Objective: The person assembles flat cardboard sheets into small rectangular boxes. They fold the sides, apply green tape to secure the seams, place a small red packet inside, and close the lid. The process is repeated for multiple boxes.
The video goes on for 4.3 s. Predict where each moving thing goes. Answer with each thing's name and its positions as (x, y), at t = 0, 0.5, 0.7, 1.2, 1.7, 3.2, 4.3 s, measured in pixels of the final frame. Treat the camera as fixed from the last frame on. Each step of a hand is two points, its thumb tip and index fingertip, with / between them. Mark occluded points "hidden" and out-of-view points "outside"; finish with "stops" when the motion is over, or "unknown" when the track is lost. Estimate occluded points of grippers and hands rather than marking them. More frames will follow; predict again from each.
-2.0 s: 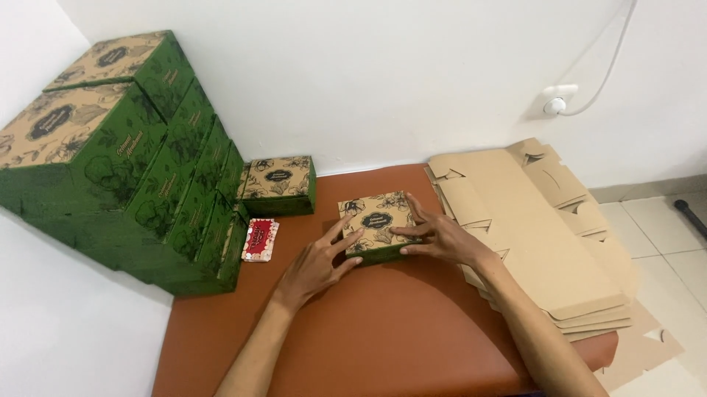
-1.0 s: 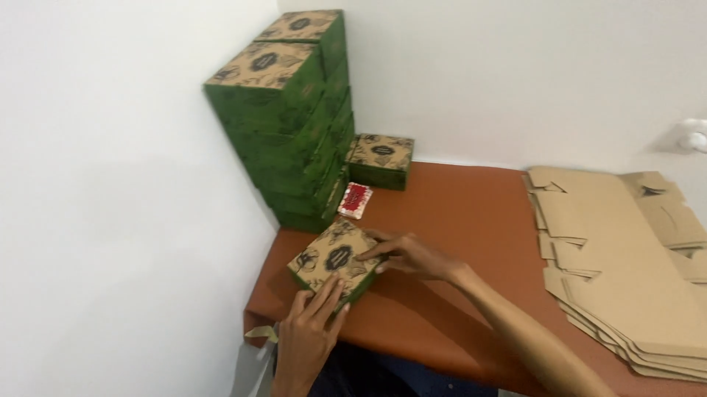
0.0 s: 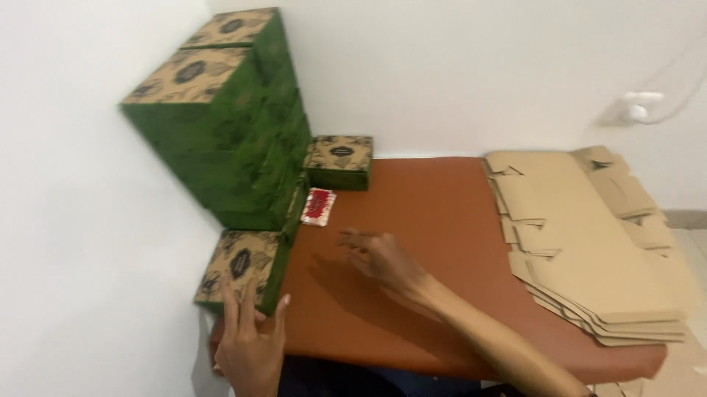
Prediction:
die-cut cardboard box sheet: (580, 237) (580, 237) (580, 237) (582, 232) (606, 217) (438, 221) (439, 223)
left hand: (285, 297)/(258, 280) (476, 230)/(476, 222) (503, 208)/(496, 206) (516, 203)/(496, 202) (527, 184)/(500, 187) (405, 208)/(388, 188) (409, 218)/(393, 203)
right hand: (346, 257)/(337, 245) (627, 207)/(642, 194) (631, 194)/(645, 189) (629, 188)/(634, 183) (664, 148)/(667, 144) (478, 191)/(476, 183) (472, 209)/(479, 189)

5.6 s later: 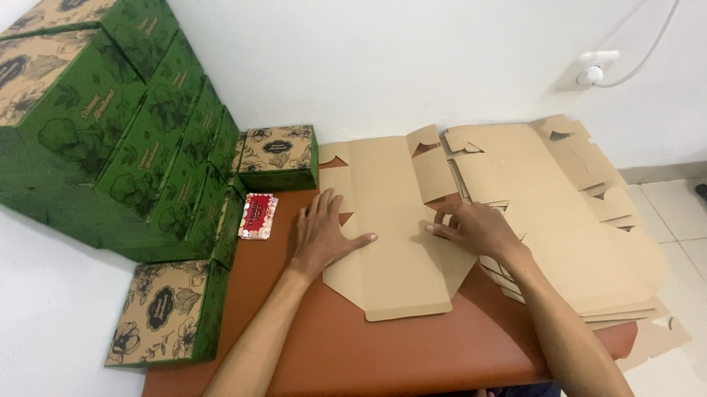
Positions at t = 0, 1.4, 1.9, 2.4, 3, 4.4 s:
left hand: (375, 236)/(341, 199) (346, 217)/(336, 229) (373, 265)/(371, 239) (383, 290)/(387, 260) (347, 277)/(351, 264) (384, 288)/(377, 279)
right hand: (432, 230)/(437, 230) (406, 266)/(402, 260) (410, 261)/(409, 261) (418, 282)/(412, 266) (435, 251)/(454, 256) (426, 223)/(424, 214)

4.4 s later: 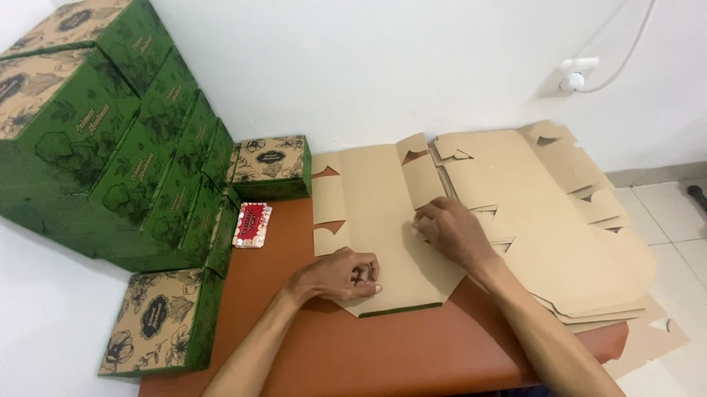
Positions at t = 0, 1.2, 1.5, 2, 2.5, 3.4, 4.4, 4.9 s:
die-cut cardboard box sheet: (382, 228) (380, 228) (381, 228) (381, 229) (381, 229) (378, 214) (383, 197) (375, 200)
left hand: (375, 292)/(369, 284) (327, 214)/(322, 235) (356, 231)/(355, 224) (373, 252)/(372, 241) (343, 251)/(337, 237) (362, 260)/(364, 257) (334, 217)/(331, 210) (320, 208)/(312, 200)
right hand: (417, 228)/(415, 220) (407, 235)/(402, 233) (406, 236)/(401, 233) (402, 241)/(398, 232) (433, 232)/(424, 219) (441, 273)/(407, 249) (432, 213)/(436, 193) (426, 214)/(449, 160)

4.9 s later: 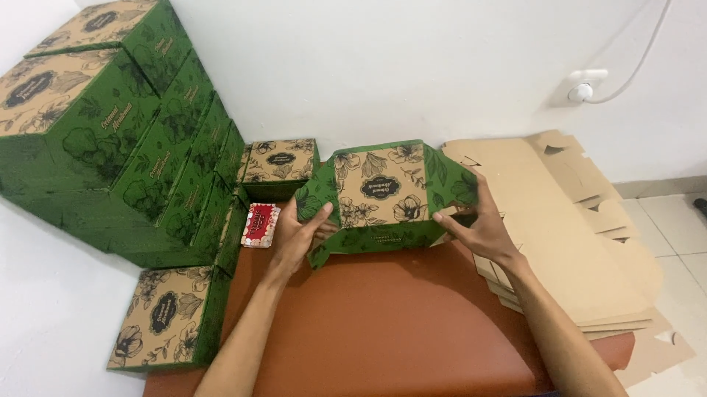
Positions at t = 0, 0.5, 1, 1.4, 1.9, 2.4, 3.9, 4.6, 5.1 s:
die-cut cardboard box sheet: (383, 204) (384, 216) (385, 221) (384, 221) (384, 221) (383, 221) (385, 236) (384, 249) (394, 299)
left hand: (328, 211)/(321, 203) (342, 224)/(331, 190) (356, 235)/(349, 219) (365, 240)/(363, 216) (374, 244)/(364, 215) (359, 241)/(337, 201) (347, 275)/(364, 251) (382, 269)/(386, 244) (363, 317)/(378, 295)
right hand: (434, 219)/(458, 166) (424, 220)/(435, 184) (405, 228)/(426, 211) (399, 235)/(402, 207) (390, 247)/(400, 207) (405, 230)/(424, 194) (404, 234)/(430, 263) (398, 261)/(429, 266) (397, 265)/(387, 253)

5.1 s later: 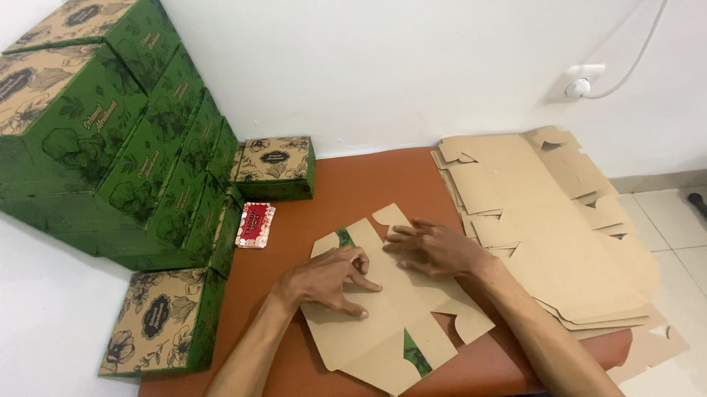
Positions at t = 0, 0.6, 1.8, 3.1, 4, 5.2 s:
die-cut cardboard box sheet: (392, 298) (366, 259) (379, 236) (387, 235) (385, 233) (384, 226)
left hand: (361, 316)/(376, 293) (355, 270)/(371, 246) (349, 227)/(359, 194) (323, 205)/(311, 184) (349, 227)/(355, 200) (355, 274)/(357, 238)
right hand: (394, 263)/(384, 251) (412, 259)/(423, 257) (399, 279)/(395, 244) (408, 280)/(406, 248) (405, 269)/(403, 243) (438, 226)/(441, 221)

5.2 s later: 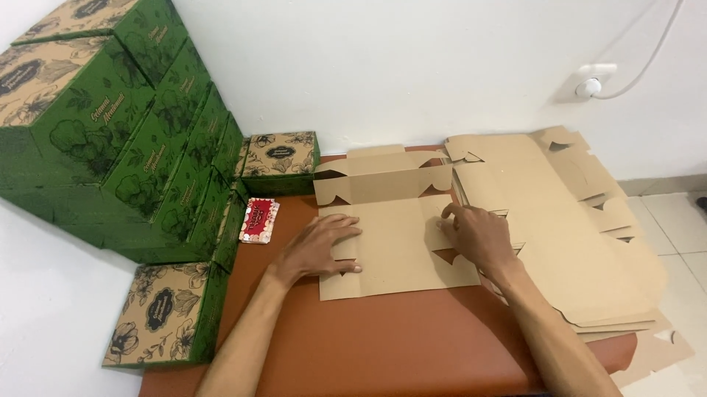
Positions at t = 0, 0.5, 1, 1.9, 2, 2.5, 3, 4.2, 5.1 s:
die-cut cardboard box sheet: (389, 224) (389, 225) (387, 223) (386, 223) (386, 222) (387, 221) (387, 221) (386, 218) (384, 204)
left hand: (359, 271)/(361, 235) (362, 273)/(363, 241) (369, 296)/(369, 259) (360, 252)/(358, 256) (354, 238)/(337, 261) (377, 258)/(377, 260) (395, 305)/(390, 268) (371, 287)/(359, 265) (372, 242)/(375, 210)
right hand: (443, 225)/(447, 220) (423, 251)/(424, 231) (419, 290)/(417, 252) (416, 274)/(415, 264) (415, 281)/(417, 273) (416, 282)/(417, 272) (412, 297)/(411, 272) (412, 282)/(412, 256) (397, 240)/(395, 211)

